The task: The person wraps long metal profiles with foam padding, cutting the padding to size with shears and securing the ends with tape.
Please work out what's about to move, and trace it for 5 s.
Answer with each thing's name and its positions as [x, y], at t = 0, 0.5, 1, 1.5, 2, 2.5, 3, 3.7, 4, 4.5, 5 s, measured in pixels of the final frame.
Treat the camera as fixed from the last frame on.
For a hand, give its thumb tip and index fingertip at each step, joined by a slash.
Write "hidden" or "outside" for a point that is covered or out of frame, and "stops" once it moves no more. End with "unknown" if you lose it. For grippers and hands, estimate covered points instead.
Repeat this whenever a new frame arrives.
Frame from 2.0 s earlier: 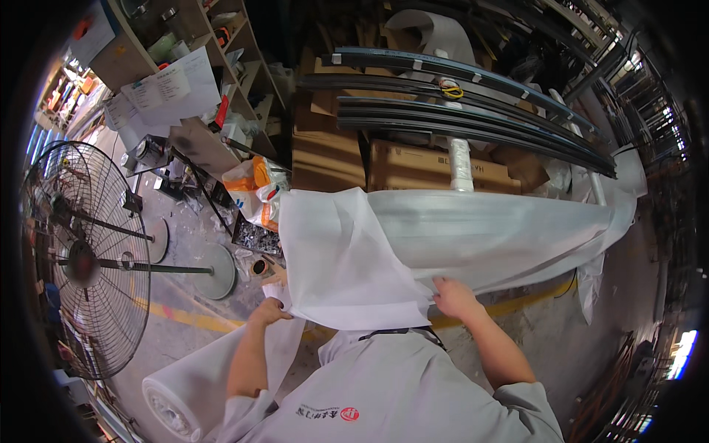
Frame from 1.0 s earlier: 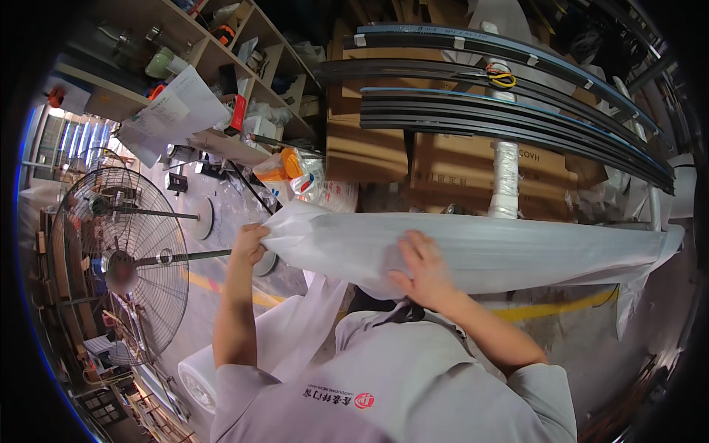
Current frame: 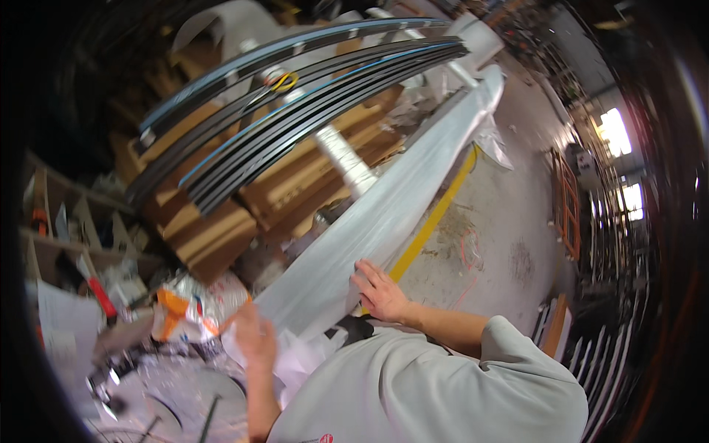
white foam padding sheet: [393, 210] [385, 145] [385, 145] [385, 145] [437, 122] [442, 132] [461, 117] [458, 135] [438, 149] [403, 159] [403, 159]
left hand: [264, 321]/[255, 307] [320, 330]/[318, 316] [390, 277]/[381, 277] [491, 152]/[489, 150] [488, 102]/[486, 98] [483, 104]/[481, 103] [483, 104]/[482, 104] [489, 118]/[487, 112] [483, 133]/[476, 133] [477, 137]/[474, 140] [455, 124]/[450, 121]
right hand: [366, 296]/[357, 275] [422, 292]/[422, 293] [454, 247]/[452, 249] [507, 192]/[504, 193] [520, 117]/[519, 121] [489, 67]/[490, 70] [529, 90]/[529, 92] [524, 109]/[526, 109] [501, 90]/[496, 78] [490, 117]/[484, 113] [492, 105]/[489, 101]

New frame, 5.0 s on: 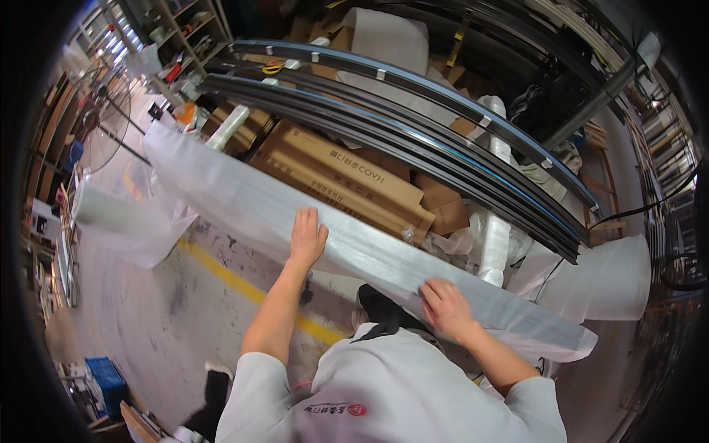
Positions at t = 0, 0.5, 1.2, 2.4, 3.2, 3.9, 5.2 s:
yellow-handled shears: [270, 69] [270, 69] [270, 69] [282, 70] [241, 84] [145, 158] hidden
left hand: [322, 226]/[316, 211] [300, 201]/[298, 186] [312, 210]/[309, 203] [226, 186]/[227, 173] [207, 169]/[209, 163] [152, 164]/[160, 159] [122, 167]/[121, 160]
right hand: [425, 303]/[424, 288] [414, 151]/[419, 141] [405, 125]/[413, 120] [290, 73]/[288, 67] [255, 87]/[253, 81] [154, 171]/[155, 163] [151, 200]/[158, 192]

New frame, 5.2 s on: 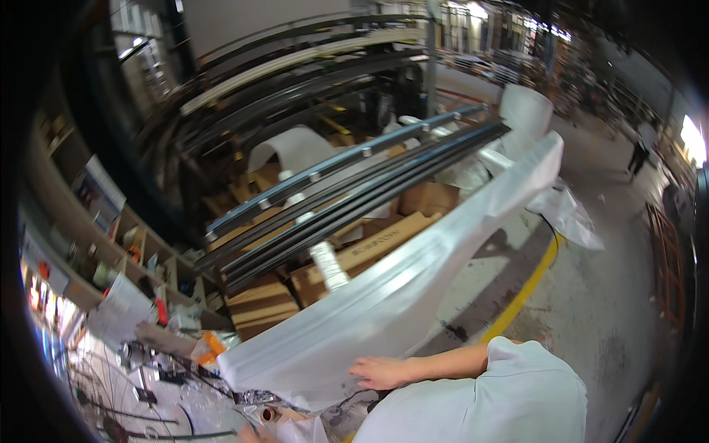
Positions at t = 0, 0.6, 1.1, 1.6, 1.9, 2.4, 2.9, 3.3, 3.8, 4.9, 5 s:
long dark grey metal profile: [354, 185] [354, 185] [354, 185] [354, 185] [354, 185] [370, 183] [373, 181] [380, 163] [390, 185] [430, 277] [429, 277]
long dark grey metal profile: [352, 179] [352, 179] [352, 179] [352, 179] [352, 179] [367, 178] [370, 175] [377, 158] [386, 178] [419, 270] [418, 271]
left hand: [252, 433]/[237, 431] [429, 284]/[423, 273] [464, 228]/[460, 222] [452, 232]/[443, 227] [452, 229]/[443, 225] [456, 233]/[446, 231] [454, 231]/[446, 229] [454, 231]/[446, 229] [447, 223]/[437, 222] [405, 282]/[404, 285] [403, 281]/[403, 284]
right hand: [362, 385]/[353, 374] [529, 206]/[530, 185] unknown

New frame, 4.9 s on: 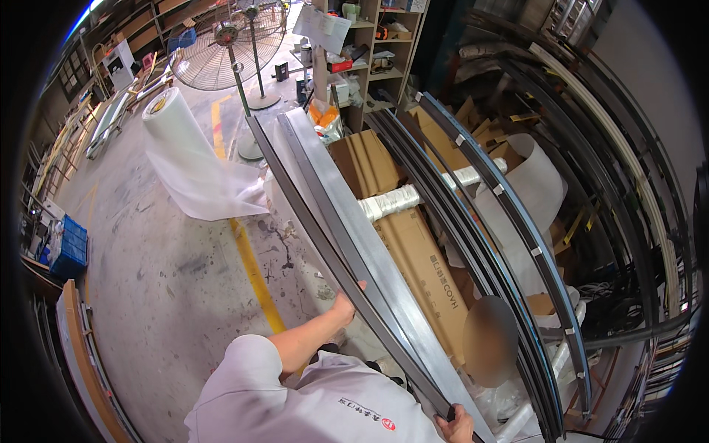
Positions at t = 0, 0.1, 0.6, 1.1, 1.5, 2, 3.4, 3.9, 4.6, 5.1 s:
long dark grey metal profile: [368, 312] [367, 312] [371, 319] [377, 307] [381, 311] [396, 352] [439, 397] [433, 389] [445, 398] [461, 427]
long dark grey metal profile: [379, 301] [378, 301] [379, 308] [391, 296] [396, 299] [407, 338] [449, 375] stops
left hand: [364, 280]/[365, 282] [365, 279]/[366, 282] [362, 280]/[358, 286] [361, 280]/[359, 289] [364, 293]/[363, 281] [347, 290]/[369, 274] [356, 284]/[372, 273] [368, 288]/[372, 282] [405, 349]/[410, 344] [449, 429]/[462, 425]
right hand: [437, 421]/[451, 408] [437, 419]/[453, 405] [433, 416]/[448, 405] [447, 406]/[462, 402] [441, 381]/[459, 376] [435, 376]/[452, 369] [426, 402]/[440, 400] [430, 404]/[447, 399] outside outside

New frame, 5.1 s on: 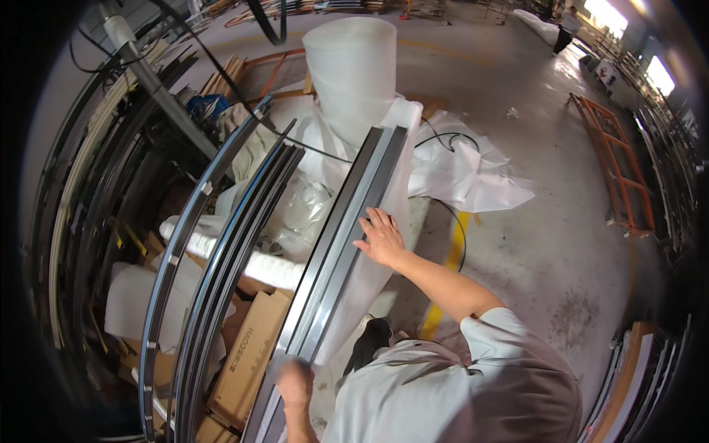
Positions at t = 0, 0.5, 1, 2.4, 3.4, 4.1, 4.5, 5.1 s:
long dark grey metal profile: [314, 336] [328, 331] [322, 337] [333, 325] [333, 322] [337, 307] [338, 309] [288, 410]
long dark grey metal profile: [290, 329] [290, 329] [290, 329] [290, 329] [290, 329] [310, 318] [314, 301] [294, 357]
left hand: [310, 374]/[297, 366] [338, 318]/[321, 305] [334, 322]/[320, 311] [348, 301]/[331, 289] [346, 303]/[329, 289] [332, 270]/[318, 257] [335, 270]/[317, 261] [320, 317]/[309, 312]
right hand: [358, 243]/[363, 219] [387, 170]/[403, 143] [393, 150]/[403, 137] [398, 137]/[404, 138] [396, 148]/[400, 142] [395, 148]/[398, 140] [382, 165]/[378, 147] [390, 159]/[380, 142]

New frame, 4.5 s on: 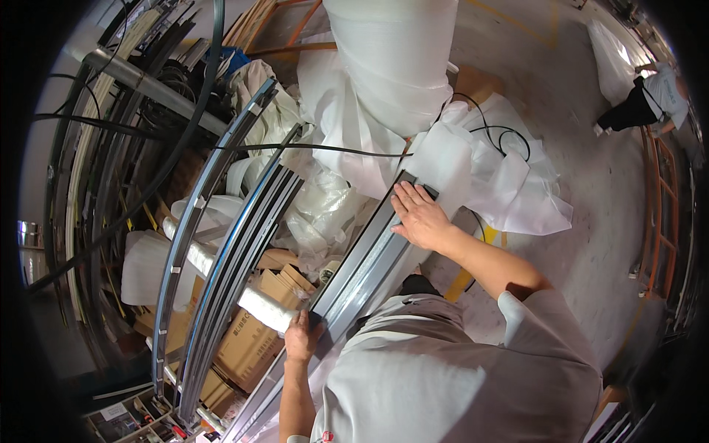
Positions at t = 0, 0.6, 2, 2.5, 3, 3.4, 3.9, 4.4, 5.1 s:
long dark grey metal profile: [327, 338] [282, 409] stops
long dark grey metal profile: [307, 321] [277, 371] [267, 387] [270, 394] stops
dark metal profile with white tape bands: [175, 271] [175, 271] [175, 271] [175, 271] [188, 272] [191, 278] [190, 281] [191, 303] [188, 321]
left hand: [321, 328]/[305, 314] [306, 348]/[298, 341] [272, 370]/[268, 370] [274, 378]/[272, 379] [277, 381]/[274, 381] [277, 380]/[273, 379] [278, 379]/[275, 378] [277, 378]/[274, 379] [278, 373]/[271, 369]
right hand: [394, 225]/[395, 195] [409, 209]/[401, 182] [325, 303]/[319, 284] [215, 295]/[213, 287] [195, 244]/[188, 239] [194, 243]/[193, 241] [195, 249]/[196, 246] [199, 258]/[194, 258] [187, 297]/[192, 284]

